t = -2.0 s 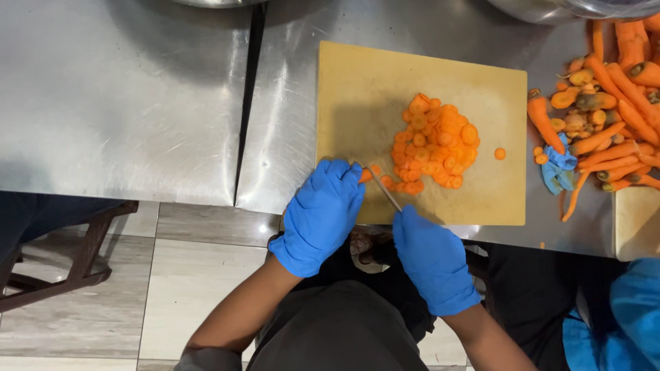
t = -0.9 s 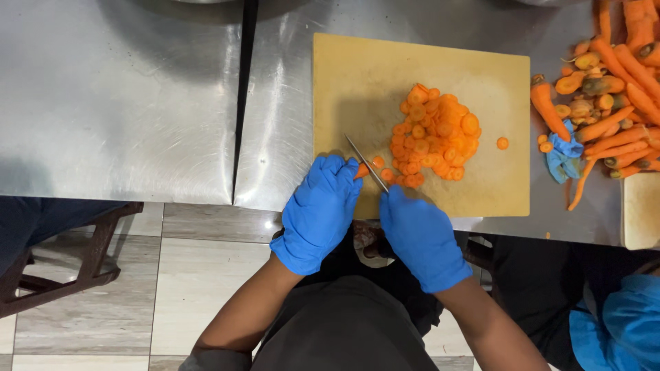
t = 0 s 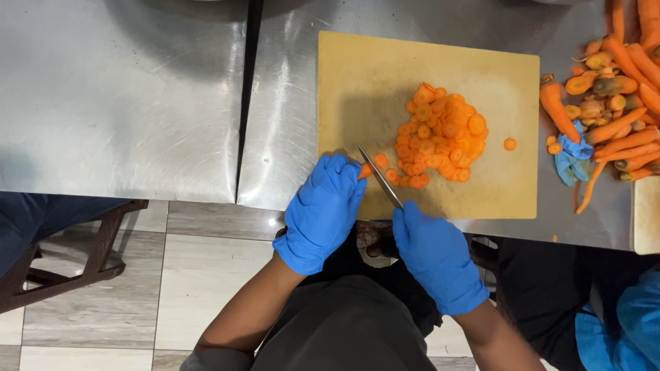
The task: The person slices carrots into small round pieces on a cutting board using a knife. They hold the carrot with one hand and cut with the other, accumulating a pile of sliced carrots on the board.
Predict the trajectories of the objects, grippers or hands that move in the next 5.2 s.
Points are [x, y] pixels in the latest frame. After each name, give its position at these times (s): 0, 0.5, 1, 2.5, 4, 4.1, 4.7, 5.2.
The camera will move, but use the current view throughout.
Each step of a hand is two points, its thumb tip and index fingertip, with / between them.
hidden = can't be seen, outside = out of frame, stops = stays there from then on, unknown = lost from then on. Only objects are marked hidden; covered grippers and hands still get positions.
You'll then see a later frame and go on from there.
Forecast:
small kitchen knife: [385, 183] [374, 173] [423, 168] [401, 174] [394, 179] [395, 179] [388, 189] [394, 177]
partly sliced carrot: [365, 171] [364, 176] [373, 174] [377, 170] [378, 169] [379, 169] [369, 184] [378, 168]
left hand: [361, 184]/[355, 172] [362, 187]/[359, 170] [364, 193]/[368, 168] [369, 186]/[373, 161] [370, 183]/[375, 159] [370, 184]/[375, 159] [371, 191]/[367, 177] [372, 182]/[374, 160]
right hand: [396, 216]/[407, 220] [389, 203]/[401, 211] [423, 197]/[434, 204] [411, 209]/[421, 207] [406, 211]/[415, 214] [405, 210]/[415, 211] [412, 223]/[417, 223] [404, 209]/[413, 209]

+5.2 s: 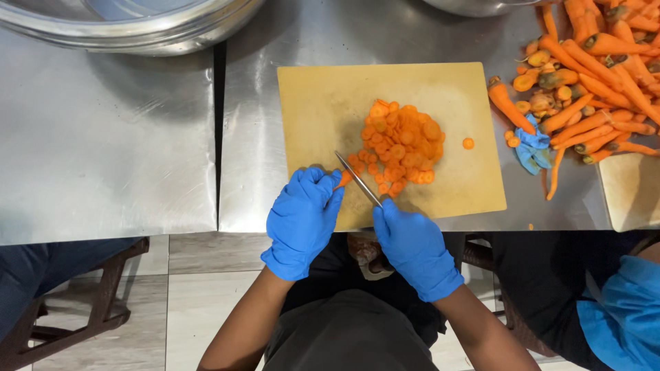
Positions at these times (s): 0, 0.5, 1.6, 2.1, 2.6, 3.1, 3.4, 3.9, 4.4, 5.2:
small kitchen knife: [364, 184] [361, 183] [345, 168] [374, 174] [359, 184] [357, 183] [370, 188] [357, 183] [369, 185] [353, 182]
right hand: [377, 214]/[386, 212] [373, 208]/[383, 209] [367, 192]/[376, 198] [384, 203]/[393, 195] [373, 214]/[383, 209] [378, 209]/[385, 211] [384, 216]/[393, 214] [372, 209]/[382, 208] [381, 212]/[393, 215] [371, 205]/[383, 211]

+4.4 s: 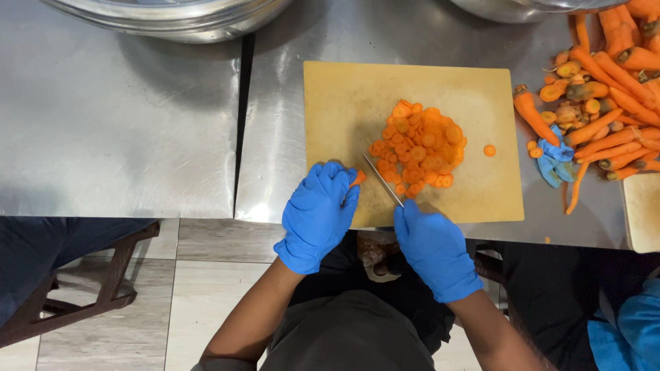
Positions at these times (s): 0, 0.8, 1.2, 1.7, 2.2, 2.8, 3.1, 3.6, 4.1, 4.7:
small kitchen knife: [387, 185] [371, 181] [382, 191] [365, 173] [379, 188] [364, 174] [383, 191] [378, 189] [363, 176] [377, 187]
right hand: [397, 213]/[408, 217] [387, 206]/[399, 212] [394, 219]/[405, 220] [382, 201]/[391, 203] [392, 215]/[402, 217] [383, 203]/[394, 206] [395, 217]/[407, 221] [391, 217]/[402, 221] [379, 203]/[390, 207] [389, 215]/[401, 219]

